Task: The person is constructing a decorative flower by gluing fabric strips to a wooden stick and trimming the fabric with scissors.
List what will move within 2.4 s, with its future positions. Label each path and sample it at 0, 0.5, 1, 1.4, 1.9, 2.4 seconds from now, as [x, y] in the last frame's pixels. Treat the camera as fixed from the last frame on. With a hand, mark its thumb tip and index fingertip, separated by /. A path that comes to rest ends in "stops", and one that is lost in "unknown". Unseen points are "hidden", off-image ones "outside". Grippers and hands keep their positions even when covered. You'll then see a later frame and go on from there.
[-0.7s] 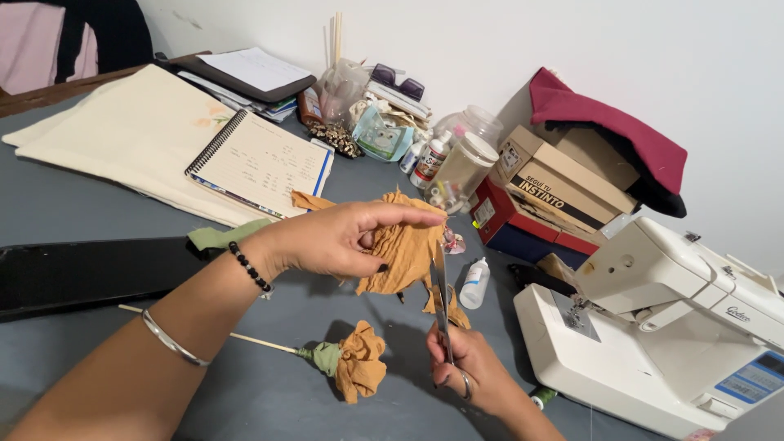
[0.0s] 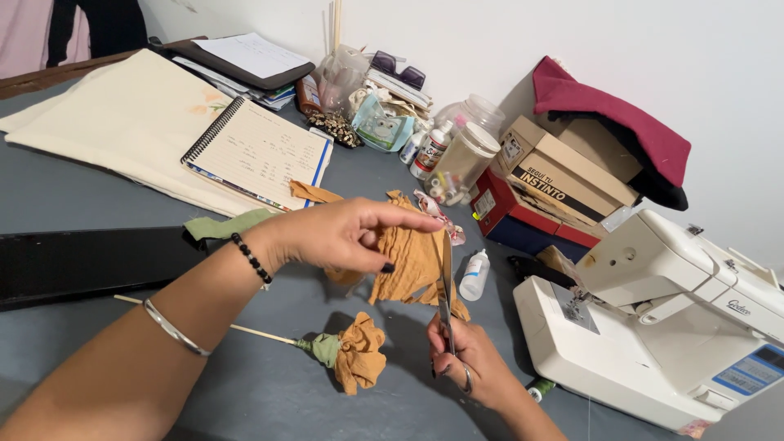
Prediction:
metal scissors: [446, 306] [446, 312] [447, 314] [445, 311] [437, 317] [438, 321]
wide piece of crinkled orange fabric: [410, 263] [408, 253] [416, 259] [409, 247] [385, 246] [398, 275]
left hand: [387, 263]/[442, 228] [378, 246]/[436, 216] [382, 254]/[446, 224] [383, 251]/[439, 214] [367, 237]/[424, 221] [376, 268]/[441, 246]
right hand: [435, 357]/[443, 352] [445, 360]/[441, 354] [450, 363]/[439, 352] [429, 352]/[440, 352] [419, 364]/[443, 361] [429, 372]/[440, 359]

